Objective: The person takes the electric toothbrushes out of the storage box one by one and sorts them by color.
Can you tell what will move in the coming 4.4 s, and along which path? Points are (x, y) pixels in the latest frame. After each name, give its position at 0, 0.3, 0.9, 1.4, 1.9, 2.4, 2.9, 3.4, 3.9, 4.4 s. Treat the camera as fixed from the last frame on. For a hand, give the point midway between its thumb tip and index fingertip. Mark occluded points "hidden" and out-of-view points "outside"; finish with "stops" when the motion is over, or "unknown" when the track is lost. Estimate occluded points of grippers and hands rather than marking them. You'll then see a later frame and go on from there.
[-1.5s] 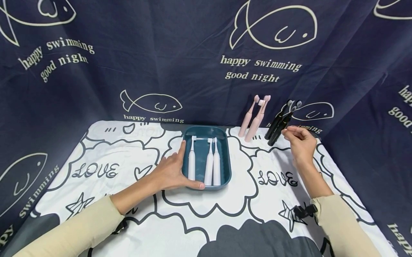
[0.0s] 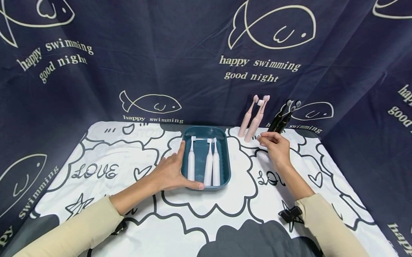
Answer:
right hand: (264, 136) (260, 137) (252, 140) (243, 143) (237, 143) (230, 144) (224, 146) (221, 148) (219, 151) (220, 159)

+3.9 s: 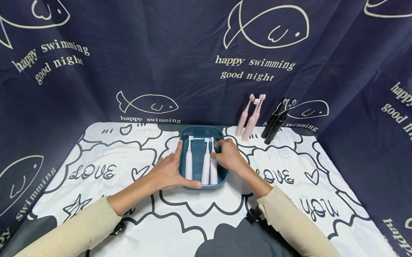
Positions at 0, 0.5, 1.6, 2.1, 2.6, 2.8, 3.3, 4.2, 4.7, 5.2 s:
white electric toothbrush: (213, 162) (213, 162) (214, 160) (215, 156) (215, 154) (215, 153) (217, 150) (219, 143) (219, 142) (221, 139)
right hand: (217, 150) (217, 158) (217, 157) (218, 150) (217, 148) (217, 147) (219, 145) (224, 139) (224, 140) (228, 138)

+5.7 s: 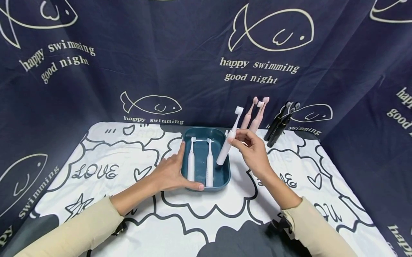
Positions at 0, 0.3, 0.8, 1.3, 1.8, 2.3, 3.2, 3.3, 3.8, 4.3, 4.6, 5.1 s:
white electric toothbrush: (229, 138) (234, 136) (240, 133) (248, 131) (256, 130) (260, 132) stops
right hand: (236, 137) (240, 135) (247, 133) (254, 130) (263, 129) (267, 129) (268, 131) stops

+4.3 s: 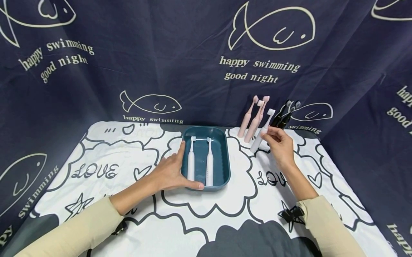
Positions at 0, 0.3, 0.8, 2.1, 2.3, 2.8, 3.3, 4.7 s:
right hand: (268, 131) (267, 131) (268, 132) (267, 144) (266, 146) (261, 148) (254, 150) (240, 146)

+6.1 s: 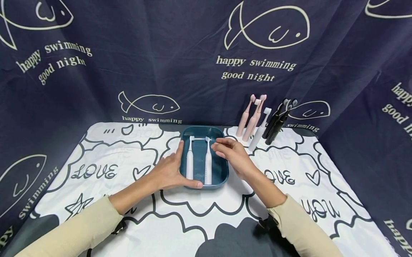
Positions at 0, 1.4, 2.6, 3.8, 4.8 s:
white electric toothbrush: (208, 162) (208, 162) (202, 162) (198, 160) (198, 152)
right hand: (218, 142) (207, 150) (201, 157) (200, 158) (200, 149)

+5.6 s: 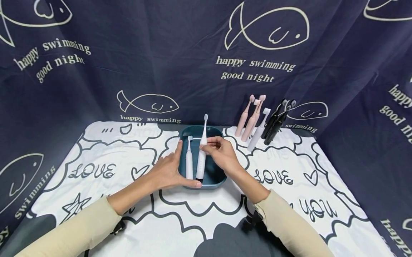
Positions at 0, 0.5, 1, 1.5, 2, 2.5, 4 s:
white electric toothbrush: (203, 148) (210, 146) (218, 145) (225, 143) (233, 142) (240, 140) (266, 135)
right hand: (206, 144) (215, 142) (223, 141) (230, 139) (238, 139) (246, 137) (272, 132)

